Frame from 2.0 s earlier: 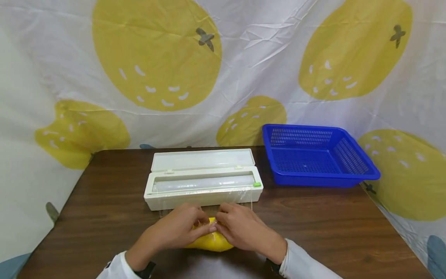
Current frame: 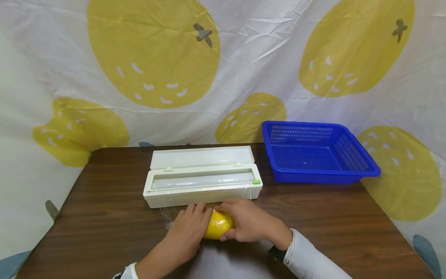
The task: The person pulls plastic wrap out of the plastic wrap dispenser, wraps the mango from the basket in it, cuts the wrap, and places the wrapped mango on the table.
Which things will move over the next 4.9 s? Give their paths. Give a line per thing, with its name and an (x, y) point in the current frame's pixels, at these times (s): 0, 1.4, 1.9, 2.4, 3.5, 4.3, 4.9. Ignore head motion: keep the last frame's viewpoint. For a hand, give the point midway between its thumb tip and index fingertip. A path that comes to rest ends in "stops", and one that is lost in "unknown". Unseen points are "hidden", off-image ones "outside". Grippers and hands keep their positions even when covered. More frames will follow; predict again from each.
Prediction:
yellow mango: (214, 225) (212, 210) stops
clear plastic wrap sheet: (208, 213) (210, 203) stops
left hand: (202, 221) (204, 206) stops
right hand: (215, 218) (212, 204) (213, 202) (211, 200) (210, 200) (214, 206) (214, 205)

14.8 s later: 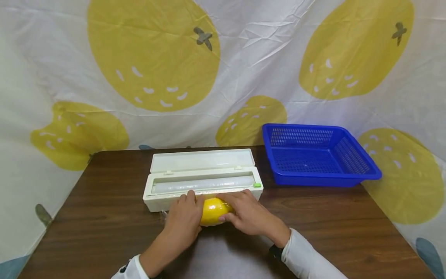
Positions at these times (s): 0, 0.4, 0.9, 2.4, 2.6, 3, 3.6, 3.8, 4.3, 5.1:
right hand: (214, 202) (213, 201) (213, 201) (208, 211) (209, 211) (210, 210) stops

